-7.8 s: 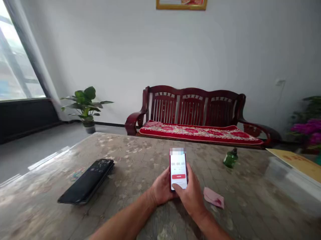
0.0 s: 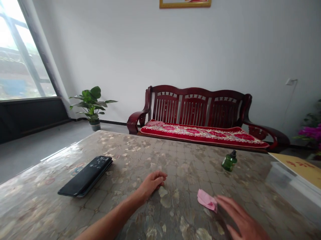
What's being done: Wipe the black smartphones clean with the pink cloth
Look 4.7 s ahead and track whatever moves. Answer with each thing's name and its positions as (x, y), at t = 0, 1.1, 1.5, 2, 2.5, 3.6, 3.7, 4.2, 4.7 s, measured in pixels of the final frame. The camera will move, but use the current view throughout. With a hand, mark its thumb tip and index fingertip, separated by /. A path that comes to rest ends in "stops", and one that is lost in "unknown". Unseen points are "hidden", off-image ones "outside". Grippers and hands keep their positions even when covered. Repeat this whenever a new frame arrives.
pink cloth: (207, 200) (166, 173) (164, 169) (160, 167) (162, 165) (173, 159) (174, 159) stops
green spray bottle: (230, 161) (230, 161) (230, 161) (230, 160) (194, 166) (186, 169) stops
left hand: (164, 178)/(166, 177) (163, 165)/(169, 163) (162, 166)/(164, 161) (159, 161)/(163, 155) (160, 162)/(164, 155) (170, 151)/(176, 150) (171, 150)/(176, 150) (174, 150)/(179, 150) (174, 150)/(180, 149)

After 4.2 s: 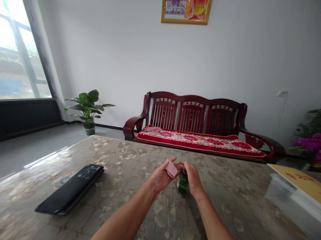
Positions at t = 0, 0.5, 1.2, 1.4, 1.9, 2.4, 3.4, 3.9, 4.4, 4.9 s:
pink cloth: (172, 169) (173, 169) (172, 170) (171, 171) (172, 170) (172, 171) (171, 170) (166, 172) (157, 182) (157, 181)
green spray bottle: (183, 182) (183, 182) (183, 182) (183, 182) (183, 182) (183, 182) (182, 181) (184, 182) (238, 183) (241, 187)
left hand: (171, 160)/(176, 159) (171, 159)/(177, 158) (171, 160)/(177, 159) (170, 160)/(176, 159) (171, 160)/(177, 159) (171, 160)/(177, 159) (170, 160)/(176, 159) (165, 163)/(170, 161) (156, 172)/(162, 171) (155, 170)/(162, 169)

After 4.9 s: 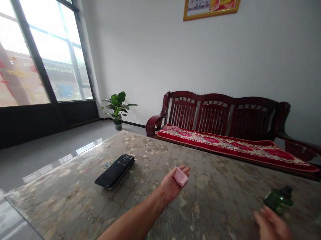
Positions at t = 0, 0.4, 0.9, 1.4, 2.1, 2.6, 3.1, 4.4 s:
pink cloth: (181, 177) (183, 179) (194, 175) (194, 176) (195, 176) (209, 174) (214, 174) (213, 174)
black smartphone with rear camera lenses: (115, 170) (115, 170) (115, 170) (120, 170) (120, 169) (171, 177) (190, 179) (188, 180)
left hand: (178, 167)/(184, 167) (180, 169)/(186, 169) (160, 160)/(160, 150) (129, 169)/(126, 155) (126, 167)/(124, 153) (175, 179)/(175, 165) (193, 184)/(191, 169) (185, 189)/(190, 173)

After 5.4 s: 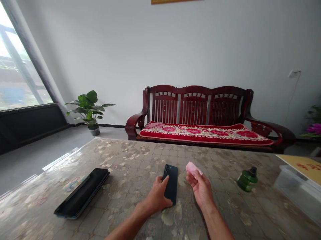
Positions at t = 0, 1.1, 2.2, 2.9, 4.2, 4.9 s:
pink cloth: (193, 169) (175, 175) (175, 173) (178, 175) (170, 170) (173, 175)
left hand: (168, 206)/(167, 176) (172, 211)/(174, 189) (173, 212)/(173, 188) (174, 211)/(173, 187) (174, 211)/(174, 190) (171, 204)/(173, 192)
right hand: (194, 171)/(194, 170) (178, 182)/(171, 174) (177, 178)/(171, 173) (181, 180)/(175, 173) (172, 175)/(166, 170) (177, 179)/(170, 175)

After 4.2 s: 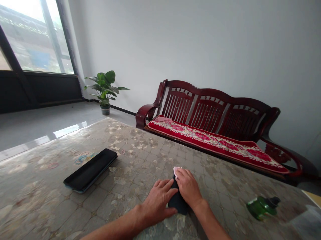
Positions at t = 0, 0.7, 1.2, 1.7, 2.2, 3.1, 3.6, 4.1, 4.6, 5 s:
pink cloth: (177, 171) (180, 177) (187, 180) (184, 186) (184, 184) (180, 181) (184, 184) (183, 190) (185, 189) (187, 180)
left hand: (175, 215)/(179, 193) (173, 207)/(176, 195) (170, 203)/(169, 191) (171, 203)/(171, 191) (171, 205)/(173, 194) (172, 204)/(172, 195) stops
right hand: (178, 177)/(173, 170) (183, 183)/(177, 176) (189, 186)/(182, 178) (187, 194)/(180, 185) (186, 191)/(179, 181) (182, 188)/(175, 181) (187, 190)/(181, 185) (187, 197)/(179, 187) (191, 197)/(181, 185) (193, 190)/(181, 176)

